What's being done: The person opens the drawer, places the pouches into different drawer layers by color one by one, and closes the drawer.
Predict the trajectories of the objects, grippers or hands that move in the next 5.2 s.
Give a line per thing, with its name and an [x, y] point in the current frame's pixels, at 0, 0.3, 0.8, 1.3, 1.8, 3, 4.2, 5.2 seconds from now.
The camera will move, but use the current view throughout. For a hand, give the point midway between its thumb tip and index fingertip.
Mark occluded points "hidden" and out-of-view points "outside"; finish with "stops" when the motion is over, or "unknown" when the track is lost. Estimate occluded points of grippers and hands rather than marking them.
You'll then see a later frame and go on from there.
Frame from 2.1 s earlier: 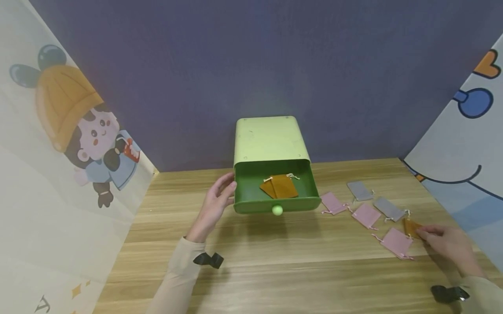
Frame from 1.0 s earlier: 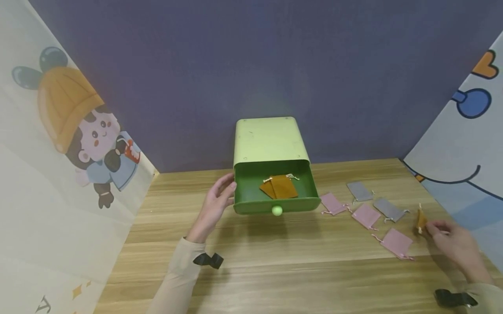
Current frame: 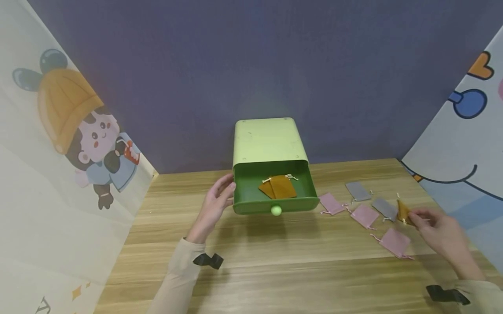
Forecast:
orange drawstring pouch: [403, 211] [395, 208] [383, 204] [377, 203] [369, 201] [346, 193] [310, 179] [280, 180]
right hand: [417, 215] [410, 213] [396, 208] [390, 206] [383, 204] [358, 194] [320, 180] [289, 180]

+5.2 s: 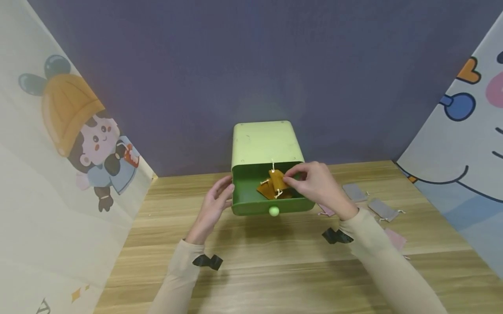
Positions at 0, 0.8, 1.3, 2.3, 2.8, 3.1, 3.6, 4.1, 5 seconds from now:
right hand: [287, 181] [281, 183] [285, 180] [279, 217] [277, 217] [277, 217] [277, 213] [276, 208] [275, 199]

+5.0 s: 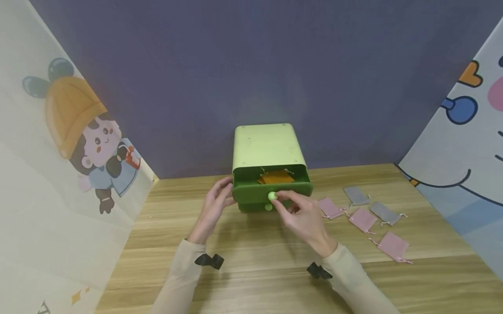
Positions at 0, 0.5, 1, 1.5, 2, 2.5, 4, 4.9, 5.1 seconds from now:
green drawer with round knob: [271, 185] [272, 183] [271, 182] [271, 181] [271, 179] [270, 179] [270, 177] stops
right hand: [276, 202] [275, 198] [275, 195] [275, 192] [274, 190] [274, 189] [273, 185] [272, 179] [273, 180]

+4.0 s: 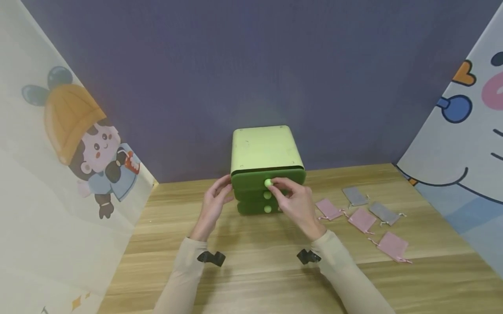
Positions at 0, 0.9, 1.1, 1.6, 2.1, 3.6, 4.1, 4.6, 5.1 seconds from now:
right hand: [271, 186] [270, 181] [271, 181] [270, 190] [269, 195] [268, 198] [269, 199] stops

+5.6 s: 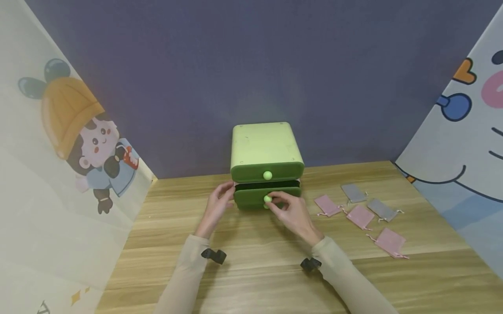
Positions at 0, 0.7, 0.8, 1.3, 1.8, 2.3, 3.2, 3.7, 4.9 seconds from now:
green drawer with round knob: [268, 194] [268, 195] [269, 195] [268, 196] [269, 198] [270, 200] [271, 203] stops
right hand: [269, 201] [269, 204] [270, 205] [270, 208] [271, 212] [272, 215] [274, 225] [275, 230] [277, 230]

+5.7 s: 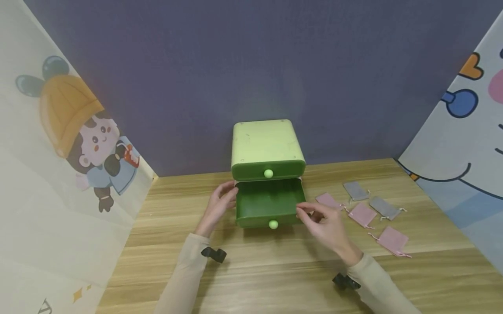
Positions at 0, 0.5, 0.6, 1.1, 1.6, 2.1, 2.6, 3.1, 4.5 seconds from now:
pink drawstring pouch: [329, 202] [329, 202] [329, 202] [329, 202] [327, 202] [326, 202] [326, 202] [325, 203] [324, 192]
right hand: [300, 212] [314, 201] [317, 198] [327, 197] [331, 202] [331, 207] [330, 210] [330, 211] [328, 201]

